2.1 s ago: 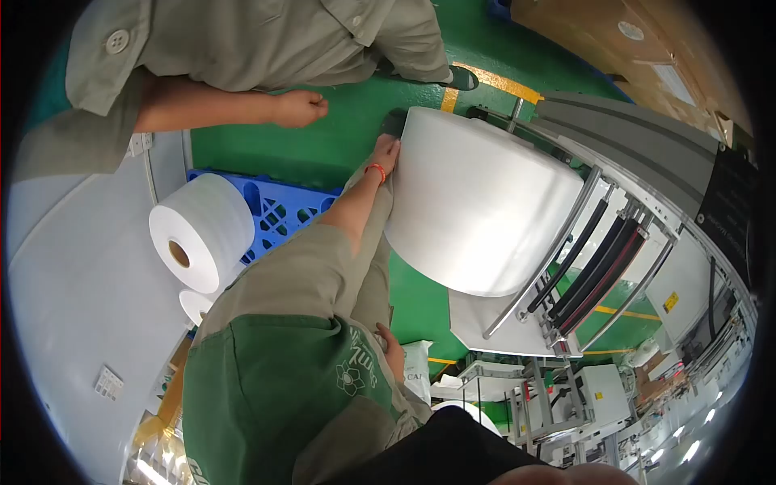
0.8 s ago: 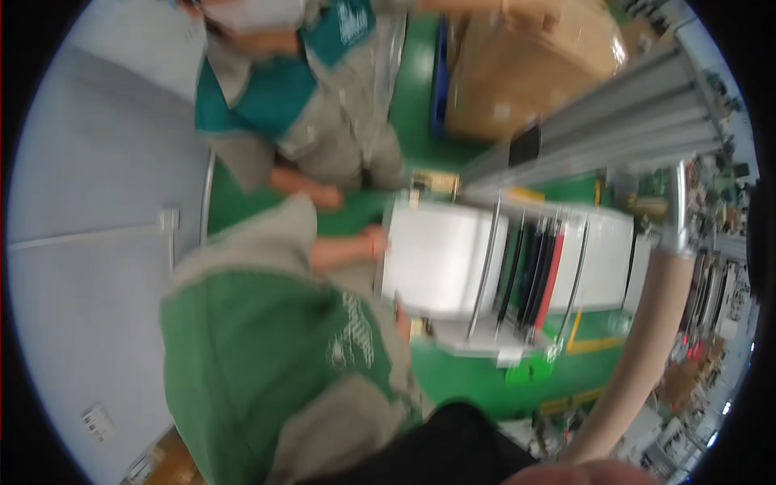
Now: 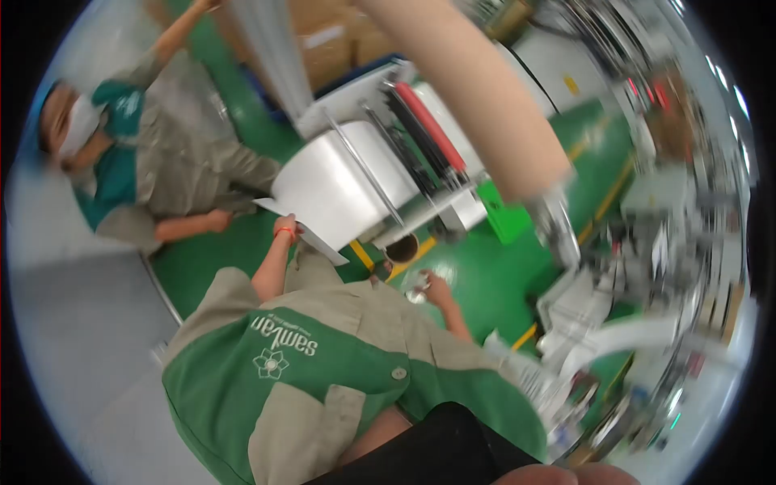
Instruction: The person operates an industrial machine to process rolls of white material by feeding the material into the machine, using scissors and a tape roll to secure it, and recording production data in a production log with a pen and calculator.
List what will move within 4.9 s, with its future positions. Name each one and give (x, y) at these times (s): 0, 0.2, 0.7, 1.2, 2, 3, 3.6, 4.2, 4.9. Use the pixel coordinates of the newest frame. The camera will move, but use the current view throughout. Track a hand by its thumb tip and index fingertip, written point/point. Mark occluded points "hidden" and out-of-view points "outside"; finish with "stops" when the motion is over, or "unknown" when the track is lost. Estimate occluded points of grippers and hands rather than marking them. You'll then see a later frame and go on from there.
roll of white sheet material: (337, 188) (345, 187) (340, 193) (328, 191) (307, 188) (290, 205) (307, 191) (321, 183) (322, 183)
crumpled wad of clear tape: (417, 289) (468, 285) (455, 289) (494, 275) (572, 240) hidden hidden hidden hidden
left hand: (292, 214)/(298, 221) (301, 210)/(305, 218) (305, 230)/(309, 237) (285, 222)/(291, 227) (290, 199)/(294, 211) (297, 164)/(300, 177) (298, 164)/(301, 177) (283, 144)/(282, 131) (293, 152)/(299, 146)
right hand: (414, 289)/(423, 272) (464, 289)/(475, 279) (455, 295)/(462, 281) (463, 299)/(468, 289) (565, 231)/(575, 224) (410, 285)/(401, 272) (355, 255)/(364, 241) (322, 253)/(334, 243) (315, 261)/(321, 248)

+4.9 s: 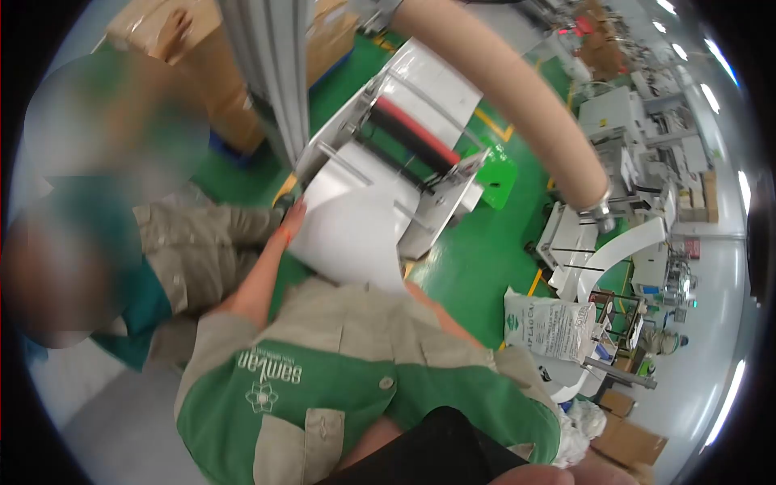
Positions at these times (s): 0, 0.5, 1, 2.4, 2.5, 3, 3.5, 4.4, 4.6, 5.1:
crumpled wad of clear tape: hidden hidden (596, 191) hidden hidden (389, 241) (395, 237) hidden hidden hidden
left hand: (305, 203)/(304, 195) (288, 250)/(287, 249) (284, 252)/(280, 252) (302, 210)/(294, 203) (303, 202)/(295, 196) (323, 181)/(318, 174) (332, 171)/(327, 164) (330, 252)/(321, 224) (329, 250)/(321, 221) (340, 235)/(331, 206)
right hand: (387, 299)/(385, 285) (392, 268)/(395, 266) (608, 169)/(609, 166) (383, 249)/(384, 250) (387, 237)/(387, 238) (401, 221)/(401, 225) (408, 221)/(416, 219) (356, 273)/(357, 244) (358, 270)/(358, 241) (357, 254)/(364, 229)

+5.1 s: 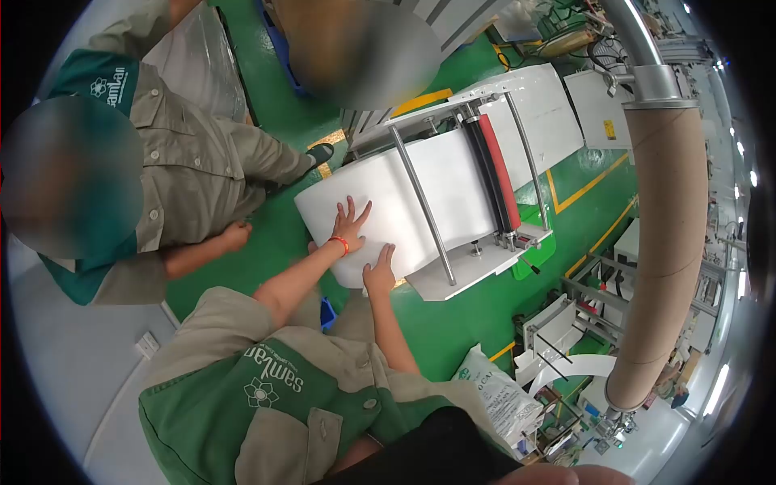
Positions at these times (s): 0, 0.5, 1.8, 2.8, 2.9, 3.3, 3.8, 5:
roll of white sheet material: (382, 212) (384, 213) (365, 201) stops
crumpled wad of clear tape: hidden hidden (618, 315) (488, 330) (470, 348) (473, 389) (607, 358) (554, 414)
left hand: (362, 235)/(370, 200) (344, 231)/(353, 204) (389, 349)/(387, 338) (396, 395)/(391, 386) (427, 436)/(425, 420) outside outside (417, 413)/(410, 408)
right hand: (368, 264)/(391, 243) (360, 264)/(369, 231) (629, 312)/(635, 304) (496, 317)/(484, 319) (477, 338)/(468, 341) (476, 382)/(472, 381) (617, 366)/(628, 344) (573, 419)/(583, 398)

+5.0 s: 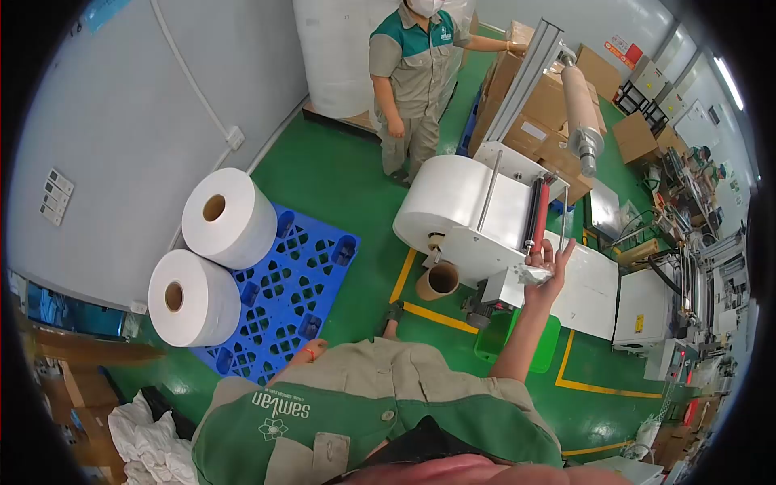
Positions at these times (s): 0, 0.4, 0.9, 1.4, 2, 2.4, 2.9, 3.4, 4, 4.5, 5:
crumpled wad of clear tape: (533, 274) (463, 309) (659, 393) (648, 427) (606, 372) (531, 380) (535, 372) hidden hidden hidden hidden
left hand: (331, 349)/(328, 344) (320, 354)/(318, 349) (320, 359)/(319, 354) (331, 360)/(332, 356) (350, 349)/(350, 346) (386, 350)/(381, 346) (419, 367)/(414, 363) (432, 352)/(427, 349) (459, 338)/(456, 338) (615, 417)/(613, 418) (630, 461)/(623, 475)
right hand: (559, 252)/(568, 237) (482, 299)/(468, 293) (647, 389)/(654, 395) (641, 426)/(641, 418) (602, 373)/(599, 377) (531, 381)/(522, 380) (533, 369)/(524, 367) (520, 372)/(517, 366) (528, 374)/(527, 378) (526, 422)/(523, 421) (542, 480)/(540, 480)

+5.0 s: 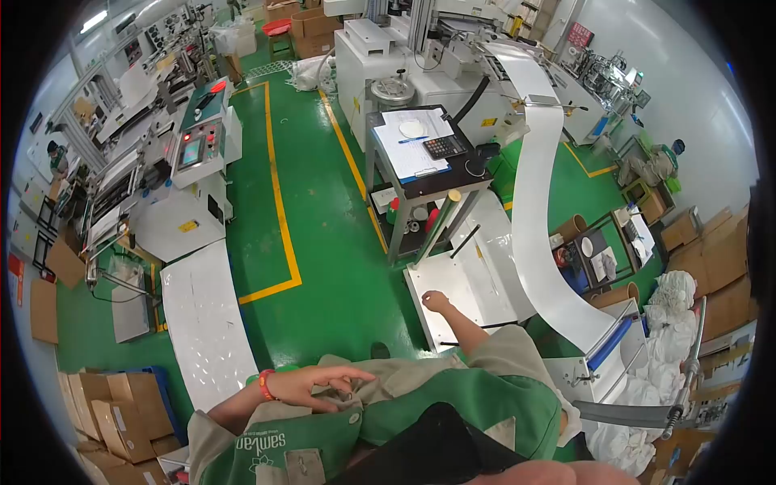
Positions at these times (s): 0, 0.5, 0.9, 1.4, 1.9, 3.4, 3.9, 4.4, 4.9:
roll of white sheet material: outside outside outside outside outside outside outside outside (233, 458)
left hand: (336, 411)/(369, 373) (231, 235)/(268, 227) (236, 145)/(268, 143) (270, 73)/(291, 80) (255, 94)/(258, 90) (209, 256)/(211, 275) (229, 321)/(250, 329) (214, 420)/(229, 422) (223, 441)/(239, 445)
right hand: (420, 301)/(420, 299) (353, 253)/(354, 252) (334, 200)/(336, 199) (331, 139)/(331, 140) (300, 132)/(301, 134) (208, 214)/(210, 223) (183, 279)/(187, 282) (183, 293)/(187, 290) (186, 288)/(191, 285)

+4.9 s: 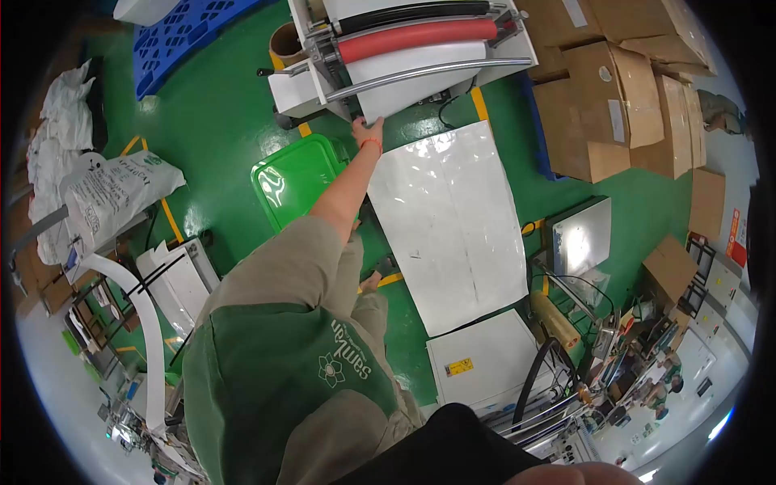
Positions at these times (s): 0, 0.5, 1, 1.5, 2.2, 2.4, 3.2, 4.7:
roll of white sheet material: (410, 67) (449, 121) (505, 228) (528, 352) (569, 423) (564, 447) (487, 374) (499, 428)
left hand: (386, 121)/(362, 115) (414, 153)/(422, 162) (454, 240)/(461, 245) (458, 367)/(510, 382) (510, 468)/outside (514, 474)/outside (500, 385)/(506, 402) (484, 429)/(512, 438)
right hand: (397, 375)/(395, 372) (399, 348)/(402, 341) (480, 350)/(494, 333) (516, 444)/(539, 426) outside outside (472, 465)/(467, 464) (502, 463)/(506, 467)

